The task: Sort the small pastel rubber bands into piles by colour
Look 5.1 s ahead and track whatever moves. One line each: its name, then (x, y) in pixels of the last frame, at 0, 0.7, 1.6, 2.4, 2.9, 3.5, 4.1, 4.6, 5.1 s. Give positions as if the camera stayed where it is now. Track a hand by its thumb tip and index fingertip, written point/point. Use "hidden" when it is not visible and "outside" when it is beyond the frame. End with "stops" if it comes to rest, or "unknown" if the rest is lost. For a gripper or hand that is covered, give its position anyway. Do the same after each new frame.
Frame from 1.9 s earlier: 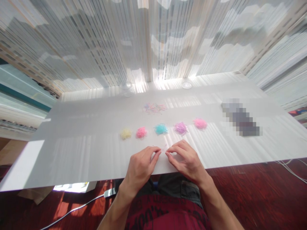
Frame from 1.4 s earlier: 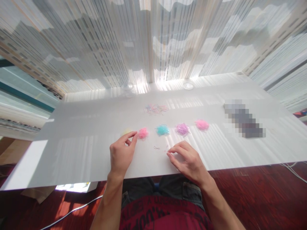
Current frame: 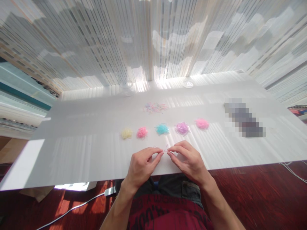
coral pink rubber band: (165, 151) (138, 130) hidden hidden hidden hidden hidden hidden hidden
purple rubber band: hidden hidden hidden (166, 150) (167, 151) (169, 150) (185, 127) hidden hidden
left hand: (161, 154)/(162, 153) (137, 132)/(138, 131) (154, 148)/(155, 149) (162, 154)/(163, 150) (163, 154)/(164, 153) (164, 153)/(165, 154) (164, 153)/(165, 152) (162, 149)/(163, 150) (163, 153)/(165, 153)
right hand: (170, 153)/(167, 152) (171, 153)/(168, 151) (172, 148)/(168, 146) (171, 152)/(167, 151) (170, 154)/(167, 153) (173, 151)/(171, 152) (186, 128)/(186, 128) (176, 144)/(173, 143) (171, 151)/(167, 150)

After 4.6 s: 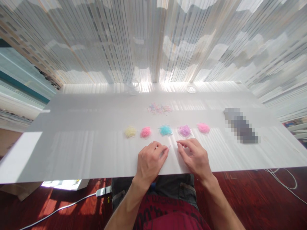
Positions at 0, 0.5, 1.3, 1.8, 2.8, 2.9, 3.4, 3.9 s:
purple rubber band: (169, 149) (171, 151) (172, 151) (172, 152) stops
left hand: (166, 149)/(166, 150) (168, 153)/(169, 153) (169, 154)/(169, 153) (170, 155)/(171, 154) stops
right hand: (180, 144)/(177, 143) (175, 151)/(172, 149) (176, 153)/(174, 152) (175, 154)/(175, 152) (177, 155)/(175, 155) stops

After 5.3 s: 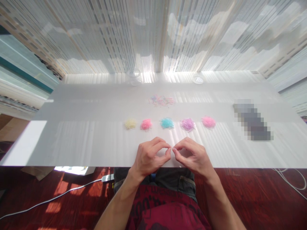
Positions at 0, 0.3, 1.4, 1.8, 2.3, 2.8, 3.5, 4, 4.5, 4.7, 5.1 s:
purple rubber band: (172, 148) (173, 147) (190, 123) hidden hidden hidden hidden hidden hidden hidden hidden
left hand: (169, 149)/(170, 149) (170, 150)/(173, 147) (167, 146)/(170, 147) (167, 147)/(170, 148) (154, 114)/(158, 113) (156, 99)/(157, 98) (166, 103)/(170, 97) (161, 105)/(165, 95) (164, 103)/(164, 98) (164, 103)/(164, 99) (164, 98)/(163, 94)
right hand: (175, 149)/(175, 152) (175, 149)/(175, 151) (188, 122)/(187, 127) (194, 124)/(193, 128) (187, 134)/(183, 133) (191, 132)/(186, 131) (191, 132)/(187, 131) (193, 132)/(188, 131) (164, 103)/(165, 96) (161, 100)/(162, 96) (160, 97)/(162, 93)

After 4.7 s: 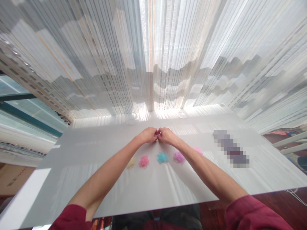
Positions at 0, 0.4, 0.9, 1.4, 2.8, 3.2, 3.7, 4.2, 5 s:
bunch of mixed pastel rubber bands: (158, 136) (157, 134) (162, 158) (161, 177) (161, 180) stops
yellow rubber band: hidden hidden hidden hidden hidden hidden hidden (157, 139) (168, 178)
left hand: (159, 139)/(158, 134) (158, 136)/(157, 131) (158, 160)/(160, 160) (158, 180)/(160, 177) (148, 141)/(149, 142) (154, 176)/(156, 177) (154, 143)/(157, 142) (156, 140)/(157, 143) (168, 179)/(169, 178)
right hand: (155, 137)/(156, 133) (154, 135)/(155, 131) (163, 158)/(163, 160) (164, 179)/(162, 177) (161, 139)/(158, 137) (164, 140)/(160, 140) (169, 175)/(166, 175) (178, 170)/(175, 170) (169, 179)/(168, 181)

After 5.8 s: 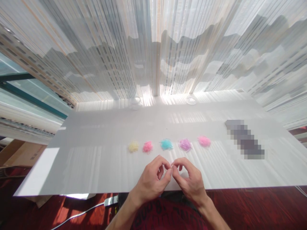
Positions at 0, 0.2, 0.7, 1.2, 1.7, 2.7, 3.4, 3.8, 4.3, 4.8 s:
yellow rubber band: (171, 166) (171, 166) (155, 156) (132, 143) hidden hidden hidden hidden hidden hidden
left hand: (171, 170)/(170, 172) (169, 168)/(169, 171) (152, 157)/(153, 159) (129, 143)/(130, 144) (129, 142)/(131, 142) (138, 146)/(138, 142) (156, 169)/(159, 163) (158, 167)/(161, 161) (157, 162)/(158, 163) (157, 162)/(158, 163)
right hand: (175, 166)/(174, 169) (177, 165)/(175, 167) (186, 161)/(183, 159) (187, 161)/(184, 160) (187, 162)/(185, 161) (188, 162)/(185, 161) (179, 165)/(176, 164) (170, 167)/(167, 161) stops

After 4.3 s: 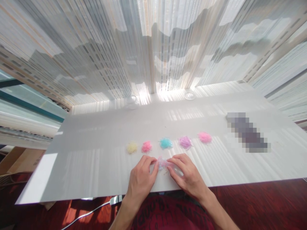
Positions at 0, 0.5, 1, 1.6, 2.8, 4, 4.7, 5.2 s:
bunch of mixed pastel rubber bands: (163, 164) (163, 165) (166, 165) (165, 165) (169, 167) (170, 164) (165, 165) (165, 165)
coral pink rubber band: hidden hidden hidden hidden (170, 167) (169, 169) (144, 148) (144, 145)
left hand: (156, 162)/(157, 163) (156, 163)/(158, 163) (162, 166)/(164, 166) (157, 166)/(160, 165) (168, 168)/(169, 168) (166, 169)/(168, 170) (143, 150)/(143, 149) (142, 148)/(142, 146)
right hand: (170, 166)/(167, 162) (171, 165)/(168, 161) (172, 166)/(168, 163) (171, 165)/(168, 162) (173, 169)/(170, 167) (176, 168)/(174, 169) (176, 166)/(173, 165) (177, 165)/(173, 165)

